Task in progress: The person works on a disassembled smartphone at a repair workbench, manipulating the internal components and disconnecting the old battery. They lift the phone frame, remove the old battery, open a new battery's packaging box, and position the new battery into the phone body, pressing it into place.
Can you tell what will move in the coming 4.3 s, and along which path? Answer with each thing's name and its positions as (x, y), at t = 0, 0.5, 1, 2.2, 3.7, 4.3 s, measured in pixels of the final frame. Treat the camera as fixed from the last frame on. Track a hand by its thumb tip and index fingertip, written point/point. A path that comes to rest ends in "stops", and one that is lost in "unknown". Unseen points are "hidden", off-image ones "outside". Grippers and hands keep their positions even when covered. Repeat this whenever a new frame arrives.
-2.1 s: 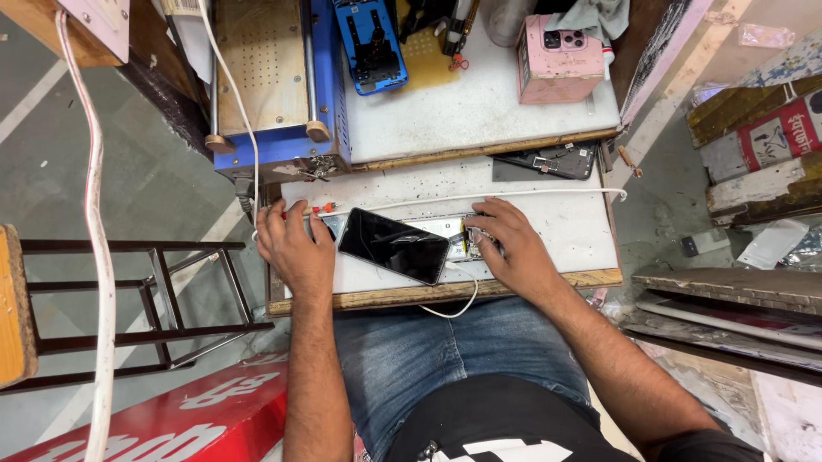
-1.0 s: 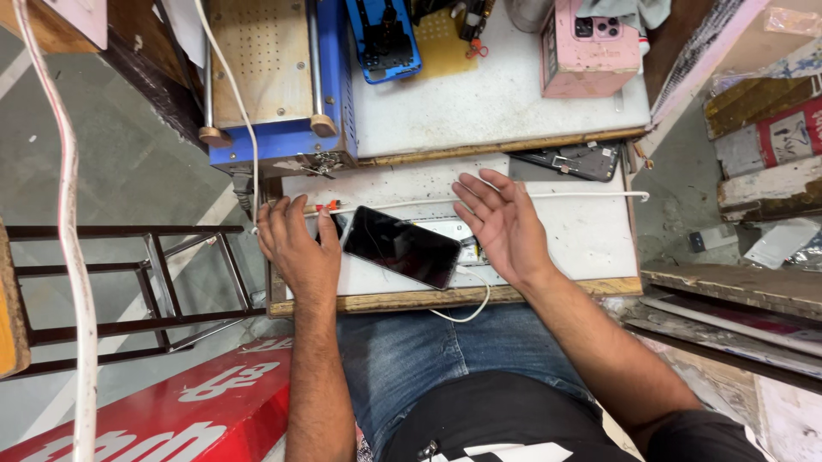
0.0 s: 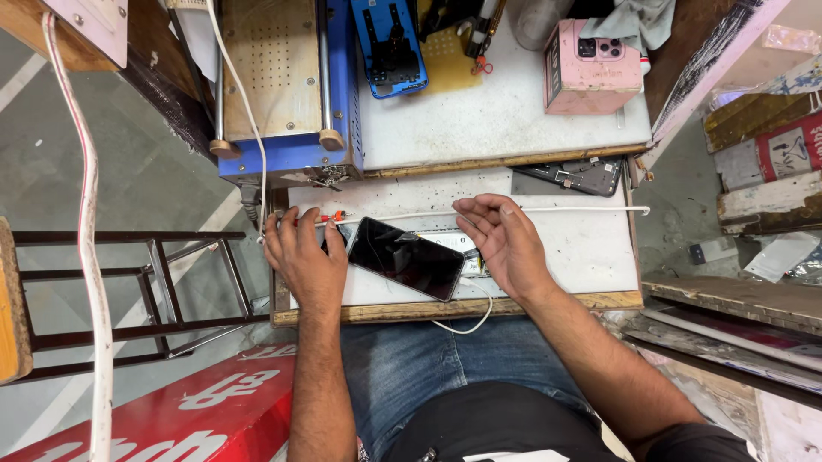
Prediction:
right hand: (505, 205)/(478, 201) (489, 220)/(466, 221) (478, 232)/(457, 232) (503, 284)/(496, 256) (498, 258)/(492, 248) (535, 240)/(526, 232)

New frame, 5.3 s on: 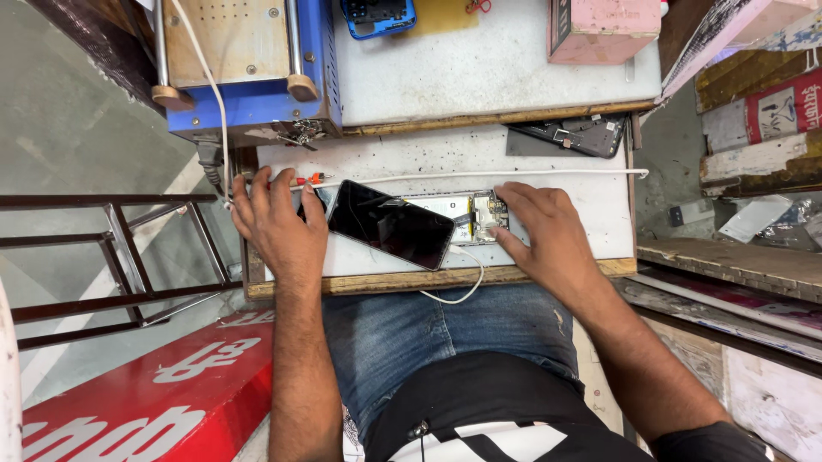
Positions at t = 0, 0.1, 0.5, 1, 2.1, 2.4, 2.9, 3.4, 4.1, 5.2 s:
left hand: (307, 190)/(287, 171) (311, 195)/(291, 176) (414, 273)/(418, 198) (422, 271)/(418, 221) (492, 246)/(488, 190) (491, 249)/(488, 192) stops
right hand: (495, 230)/(499, 191) (490, 235)/(497, 189) (490, 233)/(497, 191) (495, 226)/(493, 209) (523, 212)/(510, 190) (529, 212)/(508, 195) (524, 209)/(512, 195) (523, 203)/(510, 191) (522, 196)/(510, 188) (524, 209)/(512, 194)

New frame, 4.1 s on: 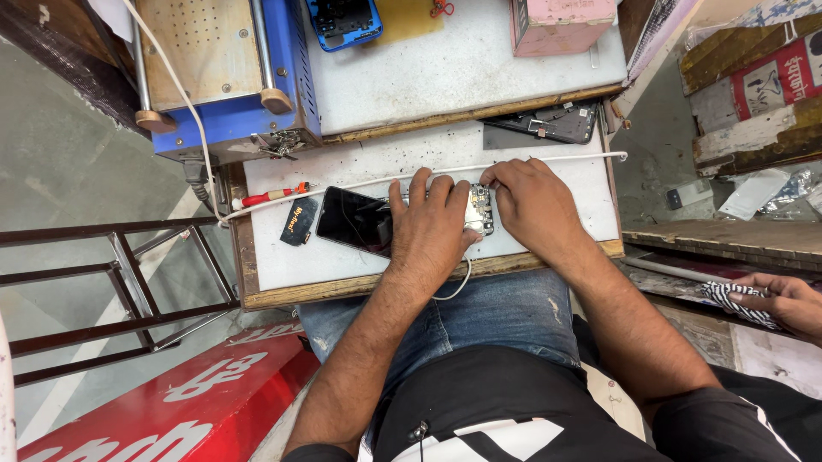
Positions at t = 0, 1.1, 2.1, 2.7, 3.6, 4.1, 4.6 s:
left hand: (477, 240)/(465, 186) (476, 241)/(464, 189) (477, 240)/(466, 191) (463, 226)/(465, 190) (486, 245)/(484, 204) (485, 242)/(466, 186) (485, 243)/(468, 187)
right hand: (501, 187)/(488, 181) (505, 199)/(491, 186) (495, 206)/(488, 187) (482, 222)/(477, 190) (495, 199)/(483, 186) (508, 194)/(490, 184) (507, 192)/(493, 190)

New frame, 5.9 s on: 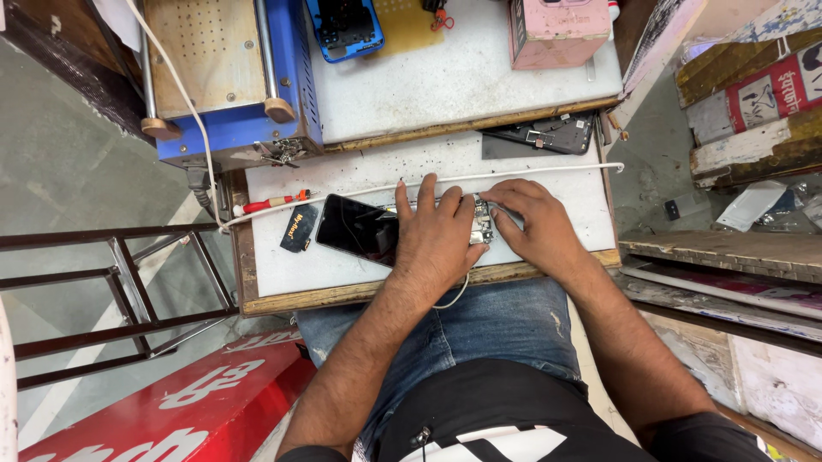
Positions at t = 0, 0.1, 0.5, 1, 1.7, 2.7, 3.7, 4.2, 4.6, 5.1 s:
left hand: (482, 254)/(466, 200) (483, 253)/(467, 199) (483, 252)/(468, 201) (475, 253)/(466, 201) (459, 253)/(447, 211) (515, 326)/(514, 306) (332, 248)/(328, 241) stops
right hand: (493, 215)/(484, 197) (494, 215)/(483, 197) (491, 213)/(486, 189) (482, 233)/(478, 199) (479, 243)/(475, 196) (475, 251)/(469, 204) (467, 245)/(463, 207) stops

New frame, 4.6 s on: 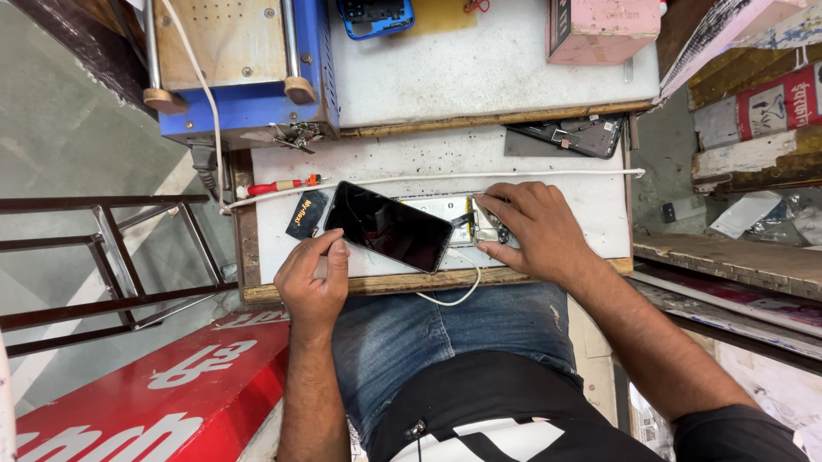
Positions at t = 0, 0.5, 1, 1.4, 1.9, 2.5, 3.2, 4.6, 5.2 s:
right hand: (481, 247)/(481, 197) (481, 247)/(481, 202) (489, 233)/(482, 203) (488, 234)/(485, 202) (493, 228)/(485, 206) (509, 147)/(475, 131) (507, 149)/(473, 138) (523, 152)/(486, 147) (525, 152)/(483, 153)

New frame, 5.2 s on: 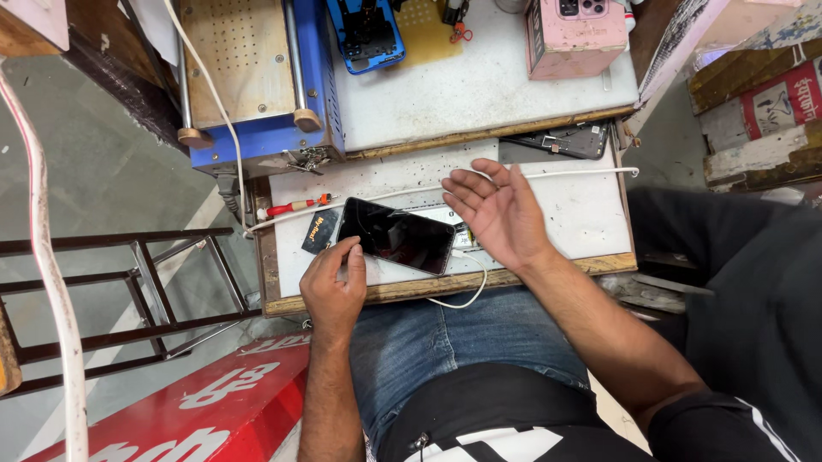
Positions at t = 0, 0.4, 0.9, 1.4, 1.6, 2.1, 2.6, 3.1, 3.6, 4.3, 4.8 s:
left hand: (357, 247)/(354, 238) (358, 245)/(355, 238) (359, 245)/(356, 238) (361, 244)/(359, 237) (362, 245)/(360, 238) (385, 206)/(383, 195) (461, 211)/(462, 207) (461, 211)/(455, 210) stops
right hand: (514, 160)/(476, 165) (506, 223)/(501, 200) (486, 247)/(477, 199) (477, 235)/(478, 192) (480, 228)/(485, 186) (480, 222)/(485, 189) (481, 227)/(487, 192) (478, 227)/(477, 219) stops

